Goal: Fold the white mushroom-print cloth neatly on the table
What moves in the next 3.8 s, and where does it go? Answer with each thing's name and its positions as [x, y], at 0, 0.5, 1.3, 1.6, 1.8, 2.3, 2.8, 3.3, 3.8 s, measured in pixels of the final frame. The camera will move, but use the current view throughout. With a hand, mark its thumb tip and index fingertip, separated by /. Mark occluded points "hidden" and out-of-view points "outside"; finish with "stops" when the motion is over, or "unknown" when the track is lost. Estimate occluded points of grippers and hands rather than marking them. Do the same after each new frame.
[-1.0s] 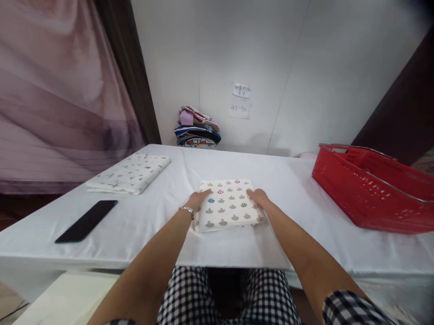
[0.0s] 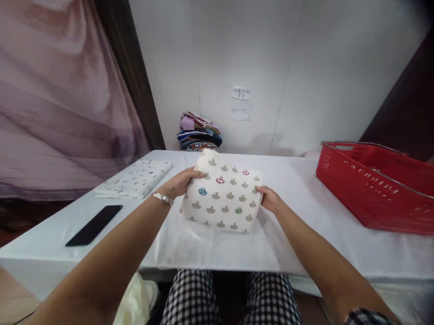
left hand: [205, 176]/[211, 171] [200, 198]/[204, 193] [206, 216]/[210, 208] [208, 216]/[212, 208] [208, 216]/[212, 208] [208, 216]/[212, 209] [209, 217]/[212, 209] [215, 212]/[218, 208] [215, 211]/[218, 208]
right hand: [254, 187]/[247, 186] [251, 202]/[249, 192] [260, 207]/[260, 213] [255, 212]/[257, 215] [256, 213]/[258, 217] [252, 212]/[257, 210] [256, 211]/[257, 211] [249, 211]/[251, 206] [252, 212]/[249, 215]

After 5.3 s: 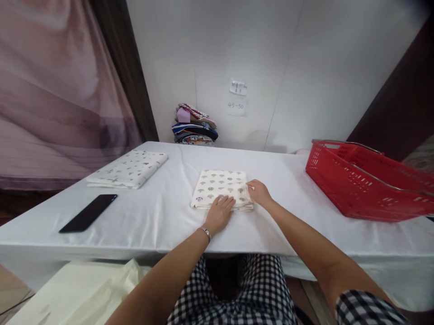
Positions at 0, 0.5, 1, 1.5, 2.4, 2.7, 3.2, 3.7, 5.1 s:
left hand: [232, 211]/[236, 201] [231, 212]/[236, 202] [231, 212]/[236, 203] [230, 213]/[236, 204] [217, 190]/[214, 182] [217, 192]/[214, 183] [217, 192]/[214, 183] [217, 181]/[211, 175] [212, 188]/[208, 181]
right hand: [250, 188]/[245, 186] [242, 181]/[245, 173] [243, 176]/[246, 169] [214, 186]/[217, 175] [228, 186]/[235, 179] [211, 183]/[216, 175] [229, 181]/[238, 175] stops

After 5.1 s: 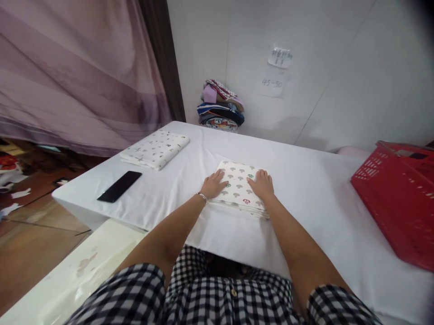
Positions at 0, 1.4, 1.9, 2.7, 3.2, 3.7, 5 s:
left hand: [226, 182]/[224, 173] [226, 202]/[229, 198] [224, 202]/[231, 198] [228, 202]/[231, 199] [226, 201]/[231, 198] [231, 205]/[237, 197] [237, 205]/[243, 201]
right hand: [249, 178]/[258, 171] [245, 206]/[240, 203] [247, 205]/[241, 202] [246, 208]/[241, 201] [248, 206]/[242, 199] [247, 208]/[241, 202] [260, 211]/[254, 203]

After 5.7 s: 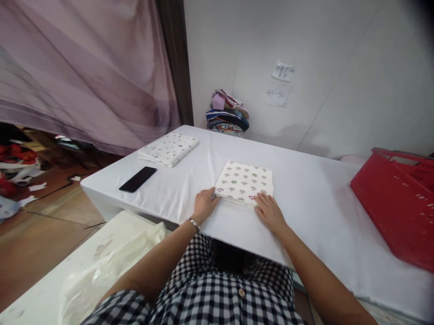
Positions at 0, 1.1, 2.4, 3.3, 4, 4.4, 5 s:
left hand: [218, 197]/[215, 188] [219, 193]/[219, 191] [234, 200]/[237, 190] [242, 185]/[241, 178] [240, 180]/[236, 172] [240, 179]/[237, 172] [241, 175]/[237, 167]
right hand: [257, 207]/[254, 197] [257, 207]/[254, 196] [244, 208]/[242, 194] [245, 187]/[252, 179] [244, 180]/[252, 173] [248, 178]/[259, 173] [243, 171]/[251, 166]

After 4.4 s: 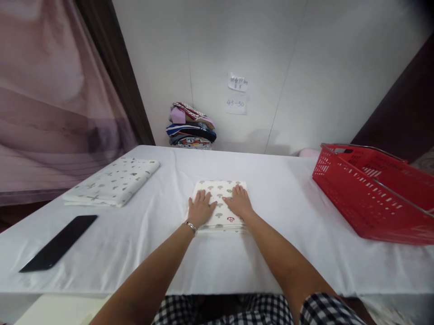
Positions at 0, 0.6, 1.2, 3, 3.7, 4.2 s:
white mushroom-print cloth: [220, 203] [220, 203] [220, 203] [227, 208] [225, 207] [221, 208]
left hand: [215, 201]/[210, 192] [215, 195]/[210, 187] [216, 191]/[210, 183] [201, 191]/[194, 193] [200, 190]/[195, 191] [198, 191]/[195, 189]
right hand: [224, 197]/[234, 187] [217, 191]/[225, 181] [221, 192]/[230, 183] [210, 233]/[212, 218] [209, 237]/[212, 218] [241, 202]/[241, 195]

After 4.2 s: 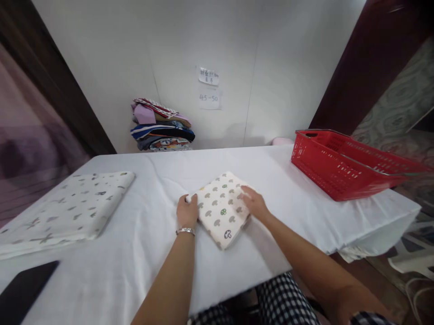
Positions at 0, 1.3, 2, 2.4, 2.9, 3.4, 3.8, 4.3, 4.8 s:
left hand: [194, 196]/[189, 195] [195, 196]/[189, 195] [195, 196]/[188, 196] [194, 197]/[189, 195] [194, 197]/[190, 195] [194, 196]/[191, 194] [189, 193]/[181, 191] [193, 193]/[182, 189] [195, 207]/[184, 201]
right hand: [243, 197]/[240, 190] [248, 185]/[249, 189] [225, 191]/[226, 182] [216, 189]/[218, 180] [222, 188]/[222, 181] [255, 195]/[253, 190] [251, 198]/[253, 205] [251, 205]/[251, 199] [249, 204]/[254, 195]

